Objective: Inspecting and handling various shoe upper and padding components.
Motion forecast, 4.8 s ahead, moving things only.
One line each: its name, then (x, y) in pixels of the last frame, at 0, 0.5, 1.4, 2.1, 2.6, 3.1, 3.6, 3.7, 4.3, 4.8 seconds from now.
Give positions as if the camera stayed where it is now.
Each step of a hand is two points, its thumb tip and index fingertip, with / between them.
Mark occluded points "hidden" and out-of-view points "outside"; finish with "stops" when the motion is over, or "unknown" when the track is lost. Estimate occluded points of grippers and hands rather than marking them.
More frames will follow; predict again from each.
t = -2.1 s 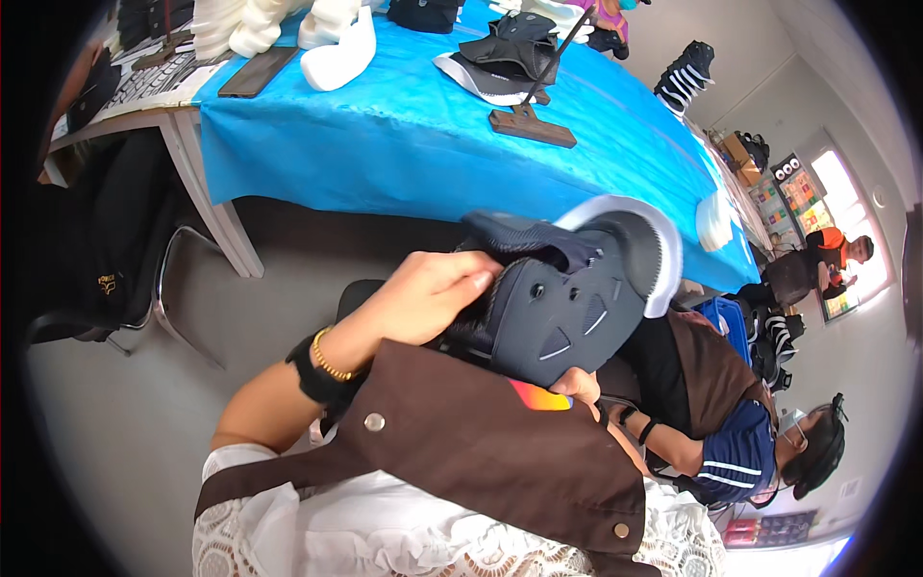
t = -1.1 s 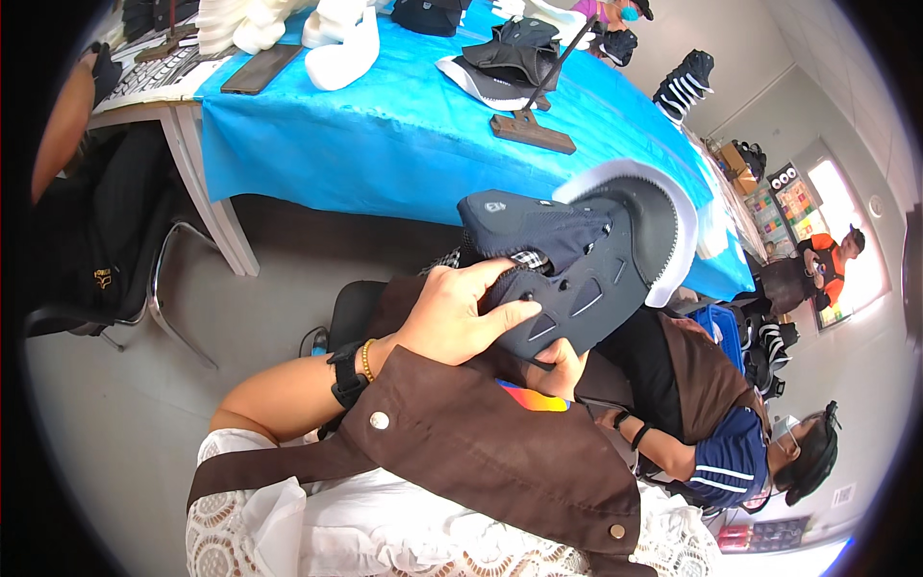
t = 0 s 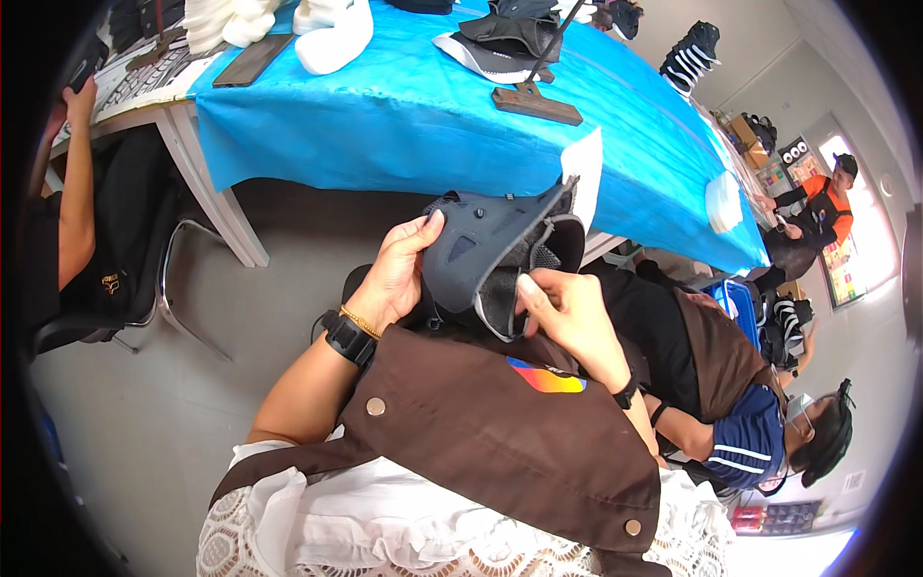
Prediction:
dark gray shoe upper with white trim: (505, 252) (508, 264) (535, 269) (526, 270) (539, 272) (539, 235) (511, 287) (516, 293) (529, 292) (524, 298)
left hand: (434, 206)/(459, 211) (454, 210)/(471, 221) (508, 215)/(487, 239) (498, 215)/(481, 241) (517, 304)/(502, 267) (494, 279)/(512, 222) (491, 349)/(504, 297) (501, 358)/(503, 308) (517, 368)/(523, 314) (514, 357)/(501, 330)
right hand: (516, 275)/(519, 294) (485, 320)/(514, 331) (543, 290)/(529, 288) (531, 268)/(523, 243) (567, 267)/(542, 255) (571, 337)/(541, 320) (531, 333)/(520, 281) (527, 346)/(525, 304) (527, 346)/(533, 320) (522, 350)/(524, 324)

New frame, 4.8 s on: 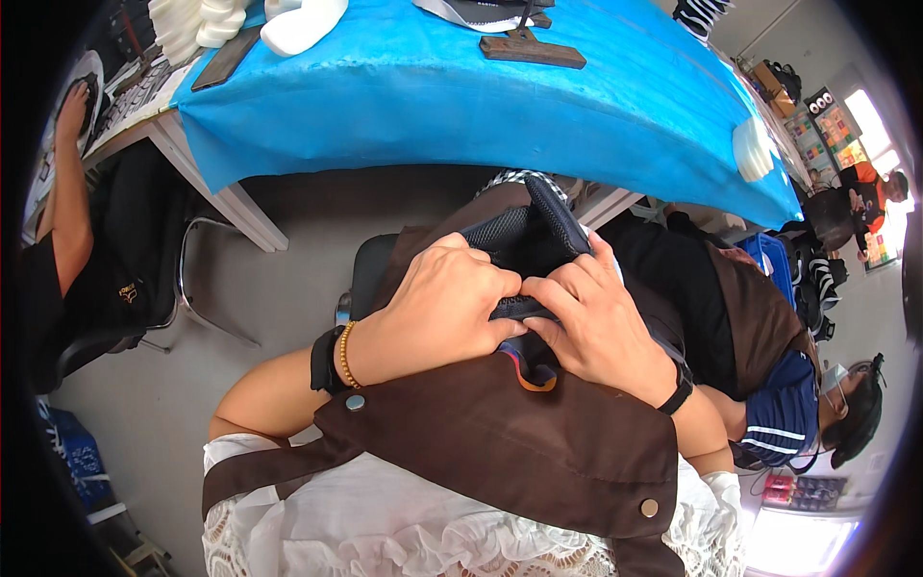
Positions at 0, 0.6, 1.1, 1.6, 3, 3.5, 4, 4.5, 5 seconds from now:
dark gray shoe upper with white trim: (526, 260) (526, 258) (513, 258) (523, 231) (490, 255) (494, 252) (490, 277) (478, 275) (510, 265)
left hand: (519, 327)/(502, 297) (511, 314)/(487, 289) (502, 323)/(474, 302) (477, 227)/(454, 229) (443, 166)/(443, 171) (470, 194)/(481, 168) (449, 186)/(447, 180) (452, 219)/(449, 208) (497, 195)/(503, 183)
right hand: (528, 318)/(527, 289) (523, 299)/(535, 284) (521, 303)/(519, 278) (584, 223)/(578, 186) (476, 189)/(472, 173) (507, 176)/(488, 175) (496, 209)/(496, 201) (501, 255)/(490, 241) (525, 233)/(506, 221)

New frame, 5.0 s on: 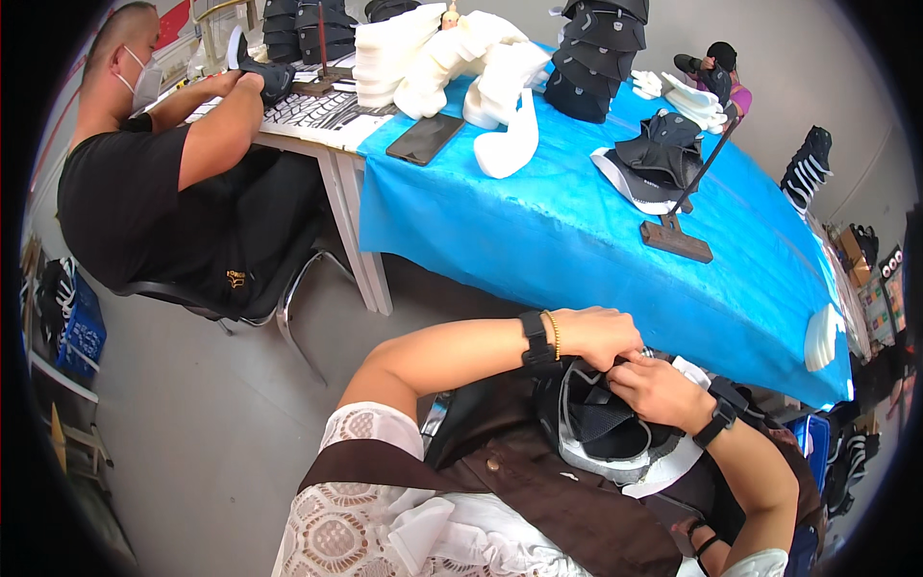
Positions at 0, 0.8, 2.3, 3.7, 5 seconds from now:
dark gray shoe upper with white trim: (606, 418) (622, 387) (627, 408) (611, 411) (625, 402)
left hand: (615, 360)/(622, 351) (603, 359)/(602, 335) (569, 374)/(600, 332) (590, 370)/(596, 360) (566, 375)/(598, 367)
right hand: (626, 397)/(615, 383) (603, 413)/(601, 398) (642, 381)/(632, 370) (627, 373)/(631, 368) (668, 364)/(681, 377)

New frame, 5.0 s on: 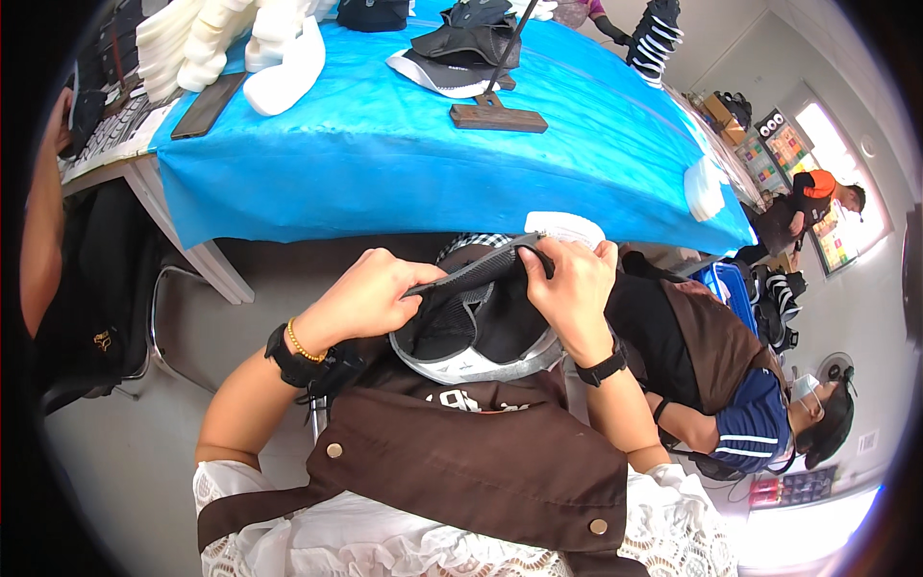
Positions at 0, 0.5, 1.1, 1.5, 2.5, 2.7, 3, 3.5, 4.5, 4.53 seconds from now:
dark gray shoe upper with white trim: (490, 303) (489, 287) (497, 271) (488, 208) (439, 291) (435, 279) (419, 287) (414, 296) (440, 289) (438, 288)
left hand: (412, 296)/(444, 276) (403, 276)/(431, 246) (462, 251)/(440, 248) (424, 196)/(420, 216) (445, 265)/(437, 255) (369, 291)/(361, 294) (329, 269)/(326, 261) (448, 344)/(460, 330) (449, 292)/(470, 278) (449, 292)/(470, 278)
right hand: (525, 248)/(545, 258) (529, 248)/(537, 260) (511, 233)/(525, 235) (528, 266)/(585, 211) (487, 304)/(503, 249) (510, 297)/(510, 252) (501, 295)/(498, 246) (503, 320)/(492, 254) (447, 363)/(443, 347) (446, 360)/(441, 344)

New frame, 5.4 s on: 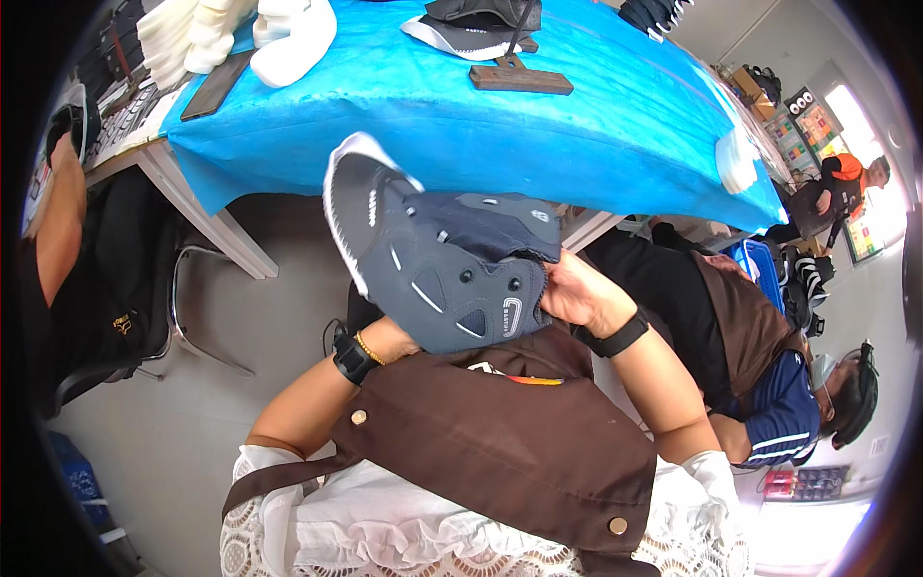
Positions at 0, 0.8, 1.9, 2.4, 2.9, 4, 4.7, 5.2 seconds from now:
dark gray shoe upper with white trim: (440, 260) (465, 260) (396, 233) (387, 256) (418, 254) (476, 281) (473, 270) (479, 272)
left hand: (466, 257)/(487, 240) (475, 265)/(492, 242) (424, 298)/(430, 258) (407, 261)/(426, 244) (405, 246)/(419, 240) (489, 345)/(467, 323) (476, 337)/(450, 317) (478, 338)/(466, 315)
right hand: (517, 246)/(493, 245) (498, 255)/(474, 261) (518, 248)/(503, 211) (464, 284)/(468, 250) (483, 292)/(505, 278) (513, 333)/(509, 306) (523, 318)/(508, 274) (511, 310)/(505, 283)

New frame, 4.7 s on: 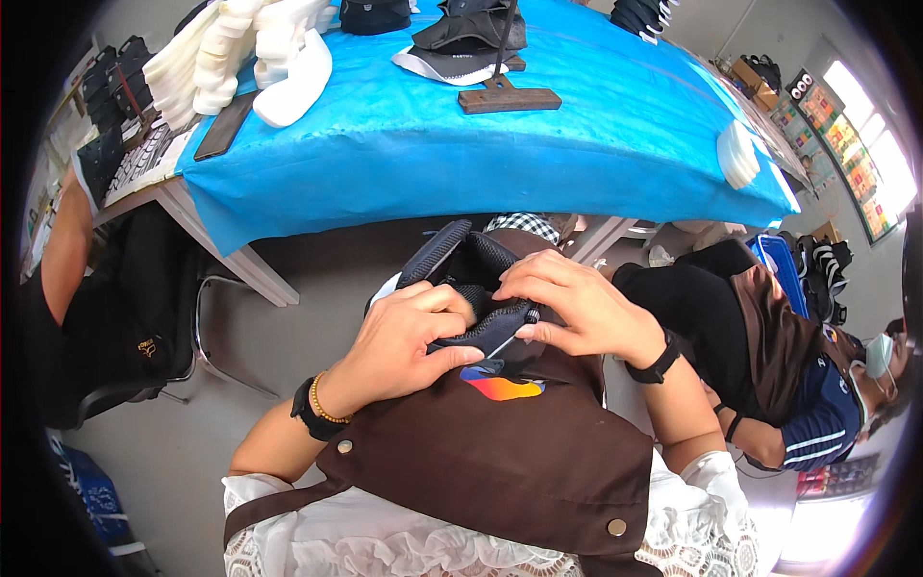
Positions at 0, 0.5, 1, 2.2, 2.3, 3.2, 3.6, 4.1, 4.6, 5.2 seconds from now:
dark gray shoe upper with white trim: (469, 288) (475, 291) (470, 284) (493, 280) (495, 283) (489, 296) (484, 280) (488, 292) (491, 271) (497, 288)
left hand: (475, 353)/(450, 334) (477, 353)/(464, 332) (496, 353)/(475, 322) (536, 353)/(521, 324) (527, 353)/(513, 332) (510, 374)/(475, 358) (515, 358)/(482, 343) (509, 363)/(468, 337) (514, 335)/(492, 327) (520, 347)/(491, 334)
right hand: (520, 332)/(501, 290) (509, 325)/(502, 299) (504, 321)/(501, 311) (530, 293)/(527, 286) (544, 271)/(529, 269) (515, 289)/(476, 267) (499, 322)/(467, 296) (525, 313)/(507, 305) (525, 276)/(520, 274) (539, 343)/(540, 322)

